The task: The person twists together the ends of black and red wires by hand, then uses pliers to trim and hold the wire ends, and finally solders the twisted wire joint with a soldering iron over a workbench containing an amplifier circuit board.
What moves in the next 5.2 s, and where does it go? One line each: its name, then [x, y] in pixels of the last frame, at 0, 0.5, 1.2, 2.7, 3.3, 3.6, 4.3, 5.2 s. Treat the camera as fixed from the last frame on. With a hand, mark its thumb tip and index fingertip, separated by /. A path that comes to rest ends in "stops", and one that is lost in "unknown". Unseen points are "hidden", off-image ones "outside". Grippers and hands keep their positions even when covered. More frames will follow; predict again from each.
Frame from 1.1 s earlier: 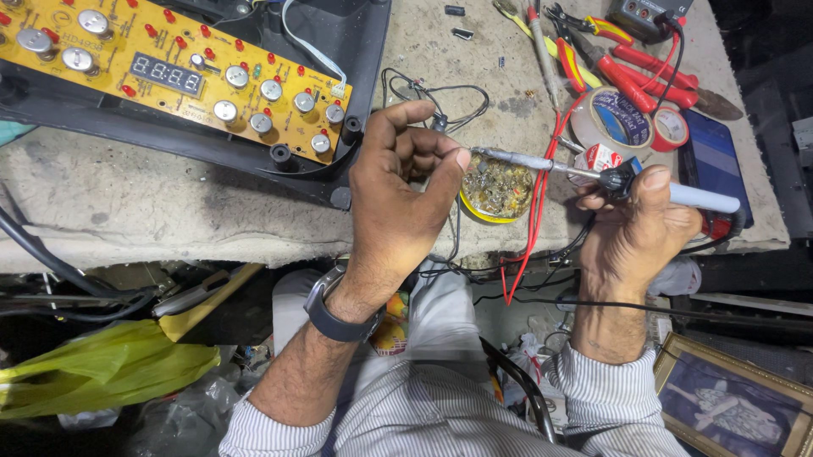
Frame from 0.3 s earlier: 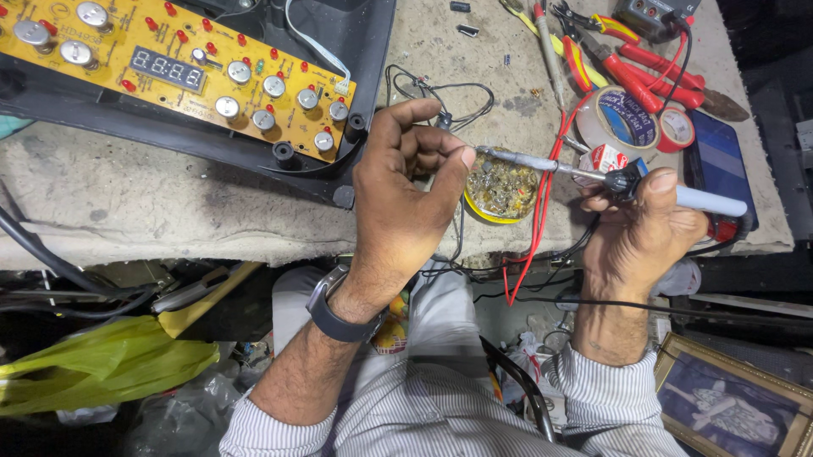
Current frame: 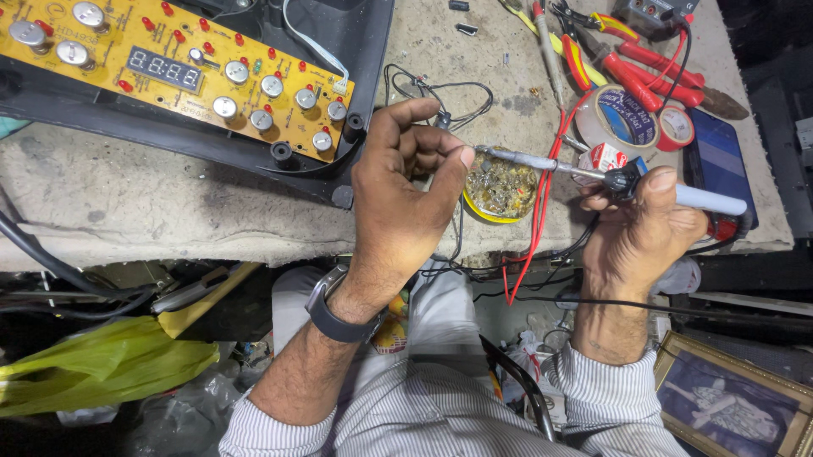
soldering iron with pale blue handle: [619, 180] [620, 180] [621, 182] [623, 187] [627, 189] stops
right hand: [667, 174]/[630, 168] [669, 175]/[628, 181] [669, 178]/[627, 197] [669, 189]/[640, 213] [673, 190]/[644, 217] stops

